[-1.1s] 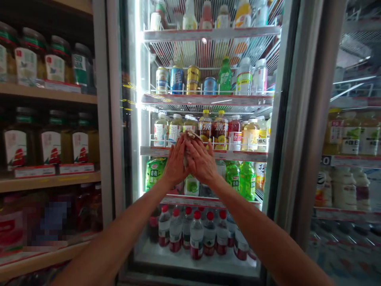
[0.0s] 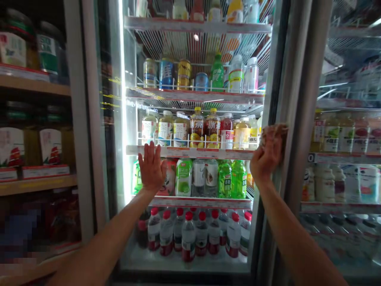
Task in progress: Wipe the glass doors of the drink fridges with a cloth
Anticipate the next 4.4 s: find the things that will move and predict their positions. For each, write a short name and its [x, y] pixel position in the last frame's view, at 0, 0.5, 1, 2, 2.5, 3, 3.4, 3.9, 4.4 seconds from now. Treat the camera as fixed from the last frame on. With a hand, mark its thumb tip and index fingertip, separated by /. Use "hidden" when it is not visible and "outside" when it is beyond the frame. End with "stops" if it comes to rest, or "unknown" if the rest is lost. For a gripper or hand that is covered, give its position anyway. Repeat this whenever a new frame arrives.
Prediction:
brown patterned cloth: [274, 137] [260, 146] [263, 155] [256, 165] [256, 171] [246, 176] [254, 179] [247, 178] [241, 177]
left hand: [165, 161]/[158, 145] [171, 176]/[170, 161] [178, 181]/[175, 166] [180, 182]/[175, 167] [181, 190]/[177, 174] [184, 195]/[178, 179] [184, 197]/[179, 180] stops
right hand: [253, 147]/[260, 130] [237, 160]/[243, 146] [240, 168]/[247, 154] [235, 179]/[241, 165] [236, 185]/[243, 171] [230, 190]/[234, 176] [235, 191]/[238, 178] [229, 194]/[232, 180] [227, 193]/[228, 179]

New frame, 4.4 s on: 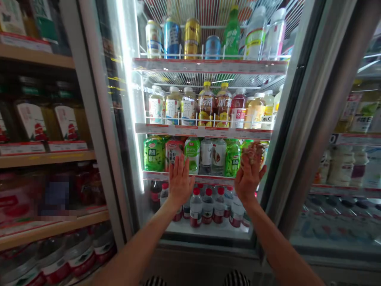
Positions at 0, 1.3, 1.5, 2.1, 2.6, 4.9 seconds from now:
brown patterned cloth: [252, 155] [202, 159] [215, 142] [168, 170] [142, 154] [254, 96]
left hand: [193, 176]/[189, 159] [178, 176]/[172, 160] [172, 175]/[164, 159] [156, 176]/[150, 160] [129, 179]/[123, 165] [182, 132]/[180, 114]
right hand: [236, 171]/[238, 157] [205, 169]/[198, 157] [211, 161]/[208, 147] [176, 173]/[164, 166] [152, 164]/[133, 155] [246, 116]/[247, 96]

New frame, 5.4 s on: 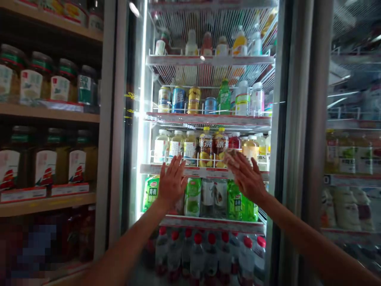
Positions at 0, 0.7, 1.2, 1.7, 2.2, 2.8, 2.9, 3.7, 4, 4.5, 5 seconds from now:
brown patterned cloth: [233, 159] [252, 129] [215, 133] [183, 146] [160, 150] [151, 126] [140, 150] [203, 142] [224, 129] [249, 135] [237, 153]
left hand: [187, 176]/[187, 161] [180, 158]/[177, 144] [179, 158]/[177, 144] [161, 160]/[158, 146] [148, 161]/[145, 148] [125, 156]/[121, 144] [126, 156]/[121, 144] [173, 154]/[169, 141] [189, 155]/[187, 141] [196, 161]/[195, 145] [197, 163]/[196, 147]
right hand: [240, 171]/[232, 160] [243, 146]/[244, 130] [214, 149]/[208, 133] [193, 156]/[178, 143] [171, 159]/[153, 146] [158, 145]/[143, 129] [150, 161]/[131, 151] [210, 154]/[199, 141] [223, 149]/[221, 132] [245, 152]/[246, 136] [240, 167]/[236, 153]

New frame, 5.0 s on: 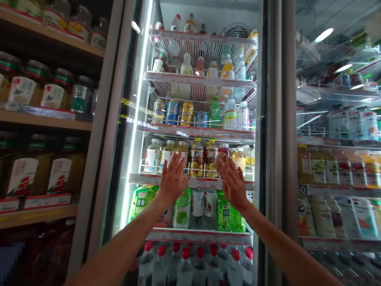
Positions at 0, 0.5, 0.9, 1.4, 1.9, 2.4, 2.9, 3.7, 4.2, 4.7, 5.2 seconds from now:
brown patterned cloth: [224, 164] [210, 159] [205, 170] [217, 172] [243, 171] [237, 170] [190, 189] [165, 194] [152, 206] [151, 198] [185, 184]
left hand: [186, 173]/[186, 157] [188, 180]/[187, 163] [188, 185]/[189, 170] [191, 192]/[192, 176] [192, 198]/[193, 181] [192, 206]/[195, 189] [173, 207]/[174, 189] [147, 211]/[147, 193] [137, 210]/[136, 193] [133, 208]/[133, 191] [149, 205]/[148, 187]
right hand: [226, 177]/[222, 164] [219, 170]/[212, 158] [216, 180]/[210, 168] [222, 186]/[216, 173] [237, 187]/[240, 173] [230, 188]/[232, 175] [198, 203]/[189, 192] [172, 206]/[161, 195] [158, 214]/[144, 207] [158, 211]/[145, 201] [189, 205]/[181, 193]

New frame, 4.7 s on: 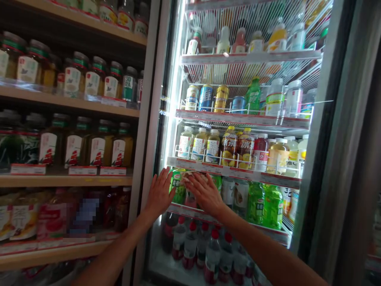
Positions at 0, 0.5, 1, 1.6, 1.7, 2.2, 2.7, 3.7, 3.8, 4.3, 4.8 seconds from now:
brown patterned cloth: [189, 180] [222, 171] [243, 182] [268, 182] [283, 175] [308, 193] [258, 193] [265, 185] [251, 190] [223, 202] [214, 197]
left hand: [174, 186]/[174, 171] [187, 185]/[187, 170] [218, 193]/[221, 176] [229, 197]/[235, 181] [231, 198]/[235, 181] [233, 198]/[237, 182] [231, 196]/[235, 181] [223, 209]/[228, 194] [222, 211]/[227, 196] [209, 208]/[212, 191] [201, 219]/[205, 202]
right hand: [195, 192]/[185, 181] [225, 192]/[218, 179] [246, 199]/[241, 186] [268, 200]/[266, 186] [277, 197]/[279, 183] [299, 208]/[308, 194] [263, 206]/[260, 193] [261, 205]/[259, 190] [255, 209]/[250, 195] [232, 211]/[222, 201] [222, 213]/[212, 201]

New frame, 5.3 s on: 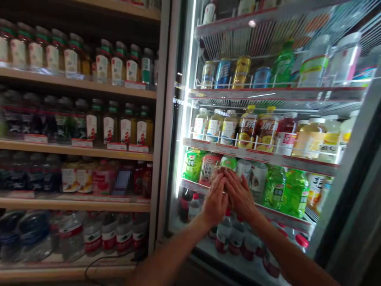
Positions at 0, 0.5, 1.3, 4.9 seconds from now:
brown patterned cloth: [221, 176] [206, 171] [229, 181] hidden
left hand: [223, 195]/[223, 178] [208, 173]/[205, 160] [222, 186]/[230, 179] unknown
right hand: [226, 193]/[220, 180] [254, 183]/[254, 169] [257, 183]/[253, 171] unknown

